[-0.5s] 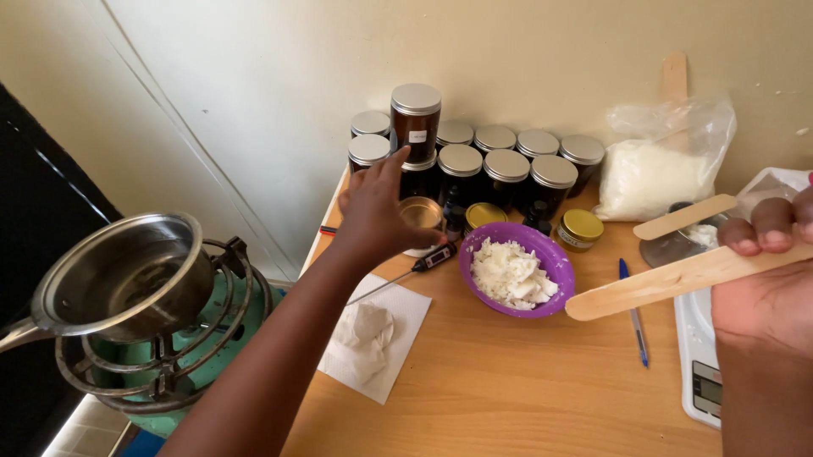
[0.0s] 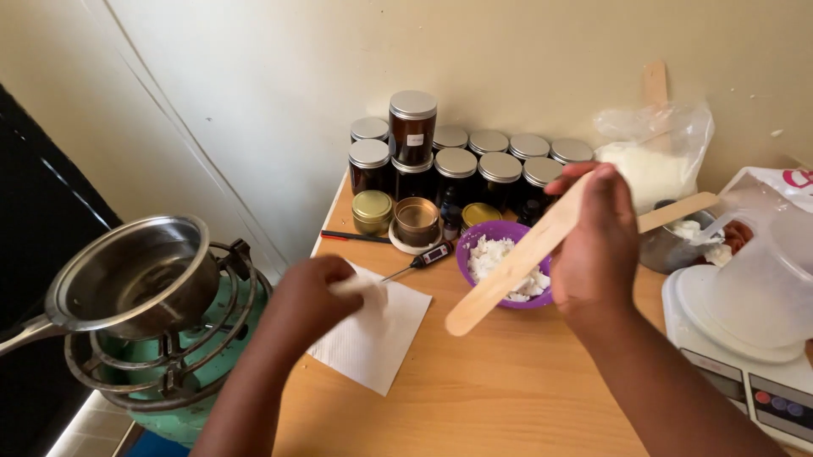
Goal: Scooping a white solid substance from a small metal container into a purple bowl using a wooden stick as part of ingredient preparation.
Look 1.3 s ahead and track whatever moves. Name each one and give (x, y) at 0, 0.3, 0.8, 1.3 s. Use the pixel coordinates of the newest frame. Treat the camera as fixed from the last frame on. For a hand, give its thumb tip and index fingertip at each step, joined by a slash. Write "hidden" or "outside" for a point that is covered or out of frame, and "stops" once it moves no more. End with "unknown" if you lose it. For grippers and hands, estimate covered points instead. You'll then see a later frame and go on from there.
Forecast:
long flat wooden stick: (523, 254) (435, 314) (538, 244) (523, 248)
crumpled white tissue: (361, 302) (313, 233) (354, 267) (452, 313)
left hand: (357, 297)/(353, 287) (318, 245)/(304, 247) (351, 271)/(345, 261) (441, 306)/(460, 287)
right hand: (608, 174)/(577, 176) (492, 269)/(499, 266) (598, 245)/(607, 243) (569, 248)/(569, 243)

